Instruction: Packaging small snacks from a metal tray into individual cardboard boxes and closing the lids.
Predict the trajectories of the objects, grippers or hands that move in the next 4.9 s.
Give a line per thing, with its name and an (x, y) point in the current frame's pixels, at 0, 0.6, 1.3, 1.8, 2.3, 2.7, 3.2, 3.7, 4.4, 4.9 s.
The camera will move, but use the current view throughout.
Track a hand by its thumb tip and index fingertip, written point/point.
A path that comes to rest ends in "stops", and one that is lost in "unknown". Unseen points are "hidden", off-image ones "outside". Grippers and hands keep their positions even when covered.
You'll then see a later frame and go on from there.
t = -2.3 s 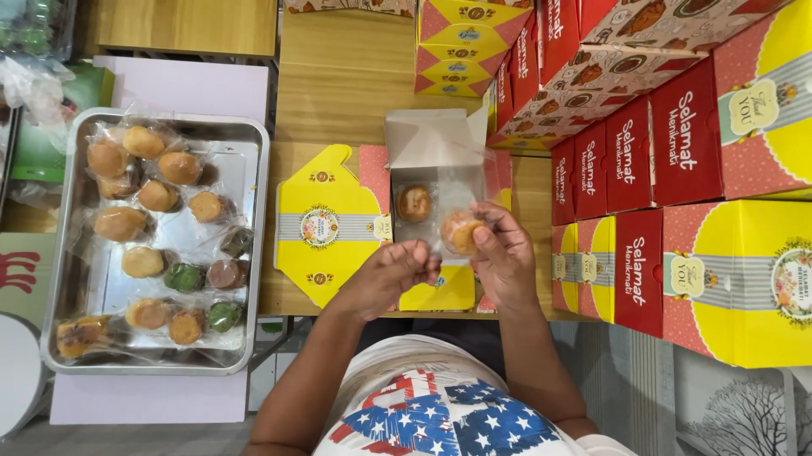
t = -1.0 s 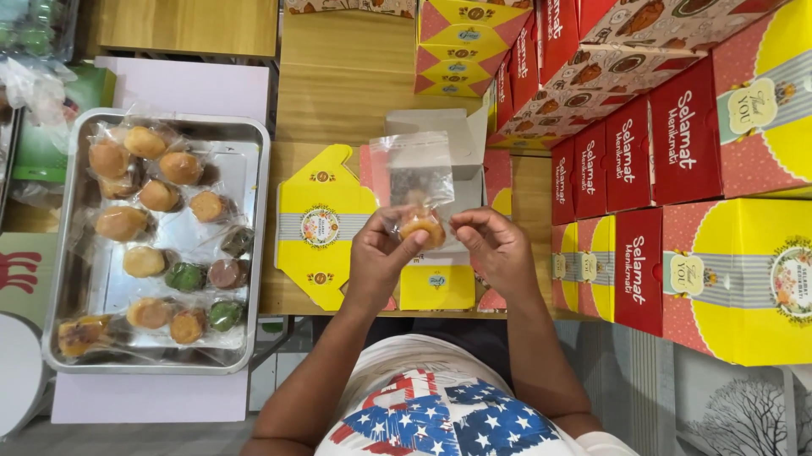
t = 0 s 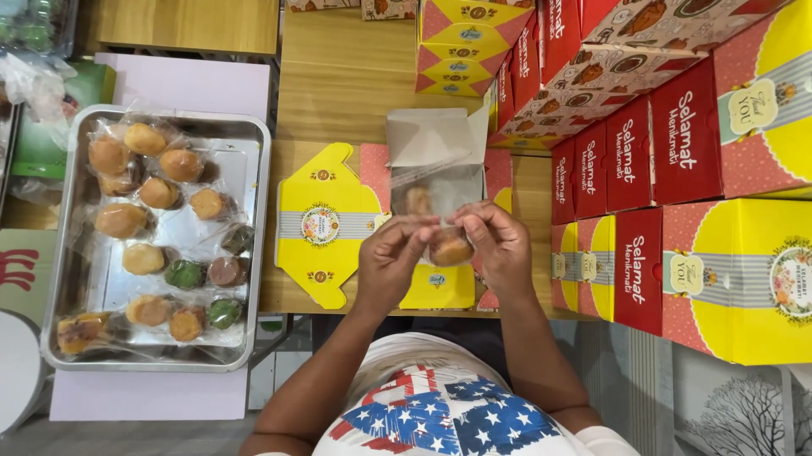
small plastic-wrapped brown pastry: (449, 246) (440, 251) (439, 264) (447, 257) (430, 226) (442, 241) (437, 250) (444, 246) (435, 245) (422, 297)
left hand: (430, 232)/(436, 228) (429, 237)/(428, 227) (431, 236)/(428, 226) (405, 229)/(417, 228) (413, 230)/(419, 202) (436, 257)/(437, 219) (413, 249)/(437, 224) (440, 258)/(441, 229) (440, 252)/(442, 228) (435, 314)/(434, 294)
right hand: (469, 219)/(459, 229) (465, 230)/(455, 218) (456, 237)/(453, 222) (464, 241)/(462, 218) (449, 281)/(451, 275) (460, 265)/(461, 257) (455, 245)/(458, 239) (458, 243)/(463, 235) (446, 260)/(447, 229) (439, 306)/(436, 270)

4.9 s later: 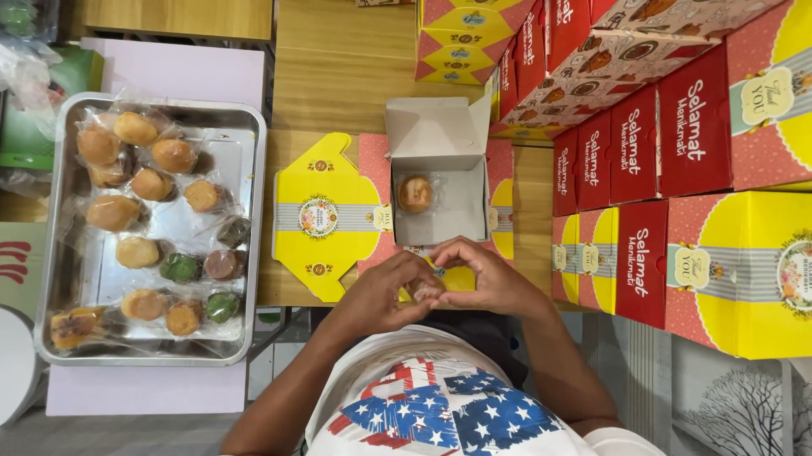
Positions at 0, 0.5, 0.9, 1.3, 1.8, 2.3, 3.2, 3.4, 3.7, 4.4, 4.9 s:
small plastic-wrapped brown pastry: (424, 291) (429, 272) (423, 224) (414, 225) (415, 226) (415, 226) (415, 226) (415, 226) hidden hidden hidden
plastic-wrapped golden round pastry: (202, 195) (202, 195) (202, 195) (202, 195) (202, 195) (202, 195) (194, 169) (307, 182) (413, 208) (432, 226) (399, 206)
left hand: (437, 309)/(435, 289) (431, 298)/(429, 262) (372, 244)/(365, 216) (375, 246)/(369, 220) (229, 213)/(209, 198) (98, 231)/(140, 256) (220, 174)/(140, 137) (331, 194)/(264, 146) (423, 230)/(398, 179) (447, 250)/(427, 199) (412, 216)/(386, 187)
right hand: (440, 300)/(437, 264) (439, 288)/(431, 252) (431, 243)/(421, 225) (420, 244)/(414, 228) (441, 231)/(431, 217) (516, 205)/(505, 214) (509, 220)/(506, 199) (451, 229)/(444, 210) (415, 234)/(433, 174) (434, 246)/(464, 178) (447, 239)/(422, 234)

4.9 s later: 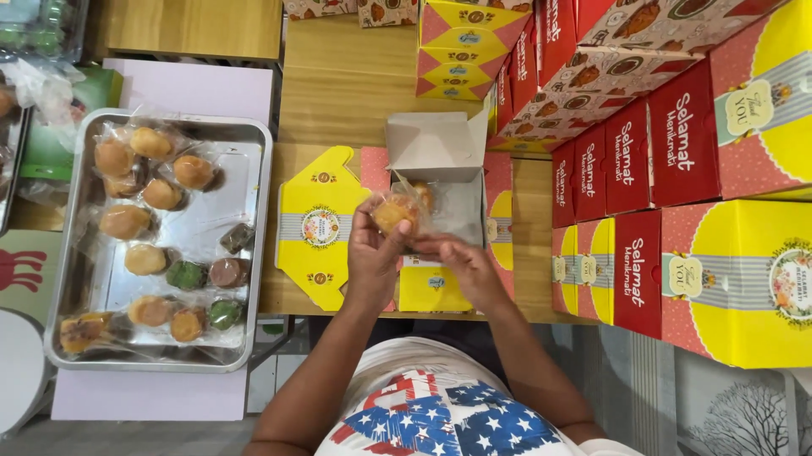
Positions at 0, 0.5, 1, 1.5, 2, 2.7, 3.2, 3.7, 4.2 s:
plastic-wrapped golden round pastry: (397, 215) (438, 240) (443, 233) (437, 236) (419, 240) (422, 239) (414, 264) (408, 256) (407, 252)
left hand: (408, 225)/(385, 197) (437, 249)/(430, 217) (445, 263)/(436, 229) (447, 270)/(445, 267) (407, 230)/(409, 227) (390, 225)/(402, 224) (390, 222)/(399, 241) (378, 220)/(383, 244) (388, 215)/(394, 234)
right hand: (443, 248)/(419, 243) (488, 205)/(465, 181) (505, 197)/(479, 171) (495, 198)/(469, 175) (459, 212)/(439, 200) (448, 221)/(468, 198) (435, 237)/(434, 232) (433, 252)/(426, 238) (443, 251)/(432, 215)

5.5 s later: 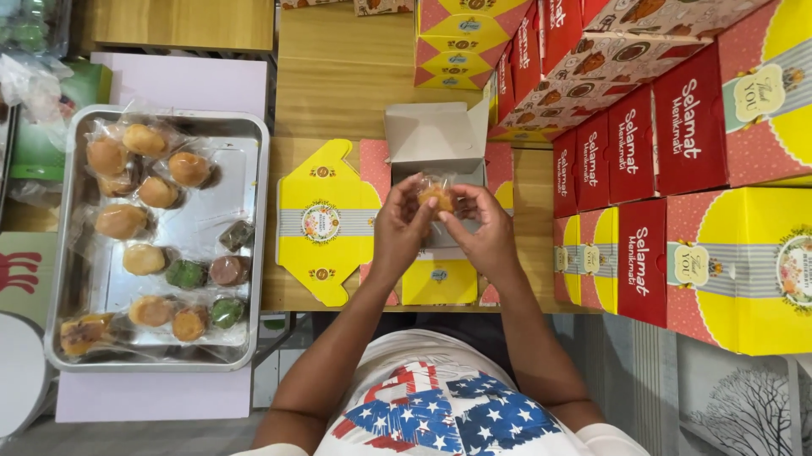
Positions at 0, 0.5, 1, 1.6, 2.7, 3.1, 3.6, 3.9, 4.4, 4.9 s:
plastic-wrapped golden round pastry: (436, 200) (460, 206) (460, 212) (448, 212) hidden hidden hidden hidden hidden hidden
red and patterned Selamat Menikmati snack box: (435, 176) (435, 176) (435, 176) (427, 191) (434, 205) (434, 207) (432, 211) stops
left hand: (435, 204)/(420, 174) (459, 205)/(448, 168) (448, 213)/(447, 179) (384, 168)/(361, 152) (392, 238)/(381, 185) (401, 240)/(383, 193) (407, 268)/(399, 215) (405, 257)/(405, 234) (399, 238)/(381, 203) (382, 239)/(366, 205)
right hand: (442, 215)/(455, 188) (515, 202)/(524, 177) (510, 197)/(518, 172) (466, 161)/(477, 143) (468, 225)/(475, 187) (459, 238)/(471, 192) (473, 253)/(476, 216) (474, 247)/(477, 232) (477, 222)/(484, 198) (466, 231)/(476, 200)

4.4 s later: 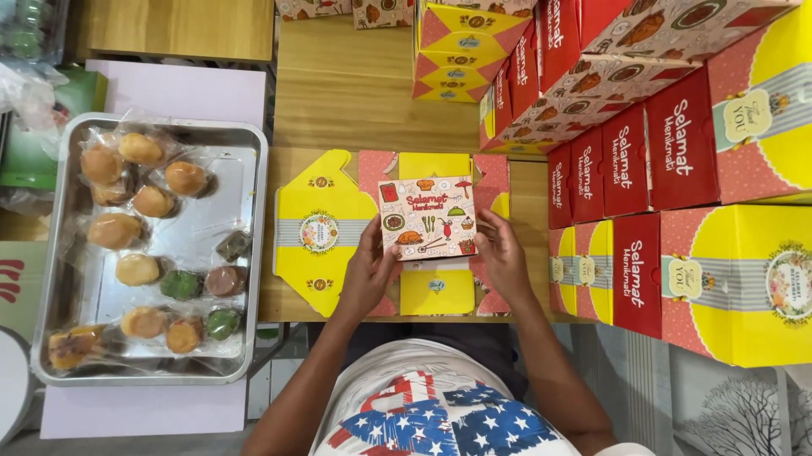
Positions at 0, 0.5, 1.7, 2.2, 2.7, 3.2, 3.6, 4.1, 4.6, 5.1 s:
red and patterned Selamat Menikmati snack box: (428, 219) (428, 226) (432, 135) outside outside outside (782, 290) stops
flat yellow and pink box blank: (368, 233) (368, 233) (368, 233) (368, 233) (368, 233) (368, 233) (368, 233) (404, 237) (405, 243) (408, 245)
left hand: (400, 251)/(381, 216) (383, 252)/(366, 218) (385, 190)/(379, 136) outside (781, 381)/outside (790, 372)/outside (510, 253)/(505, 189) (346, 232)/(299, 200) (330, 227)/(287, 199) (316, 224)/(288, 194)
right hand: (476, 235)/(482, 211) (465, 245)/(474, 213) (455, 273)/(466, 242) (457, 277)/(469, 249) (456, 278)/(465, 252) (457, 276)/(459, 254) (493, 261)/(491, 229) (481, 239)/(501, 208) (495, 238)/(515, 206) (511, 235)/(530, 212)

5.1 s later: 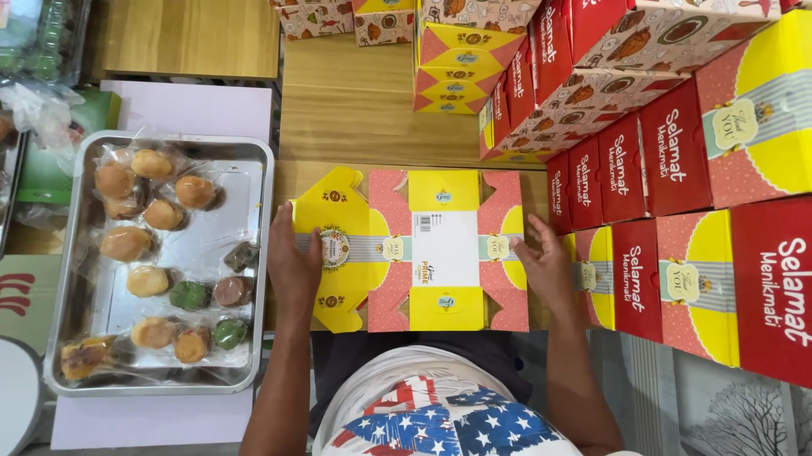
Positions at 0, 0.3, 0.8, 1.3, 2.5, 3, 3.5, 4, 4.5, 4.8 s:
flat yellow and pink box blank: (406, 248) (406, 250) (405, 251) (442, 275) (406, 239) (407, 238) (407, 240) (408, 244) (413, 240) (412, 235)
stack of flat yellow box blanks: (409, 251) (407, 253) (408, 255) (447, 306) stops
left hand: (319, 233)/(291, 204) (320, 234)/(295, 206) (320, 235)/(305, 212) (372, 264)/(322, 200) (427, 299)/(441, 284) (433, 257)/(451, 185) (427, 248)/(462, 172) (460, 249)/(443, 230) (466, 250)/(461, 215) (458, 244)/(456, 219)
right hand: (510, 241)/(529, 218) (497, 243)/(514, 220) (496, 247)/(508, 218) (539, 289)/(536, 260) (495, 270)/(499, 266) (487, 278)/(499, 266) (480, 278)/(494, 263) (478, 274)/(493, 262) (481, 266)/(497, 261) (484, 262)/(497, 257)

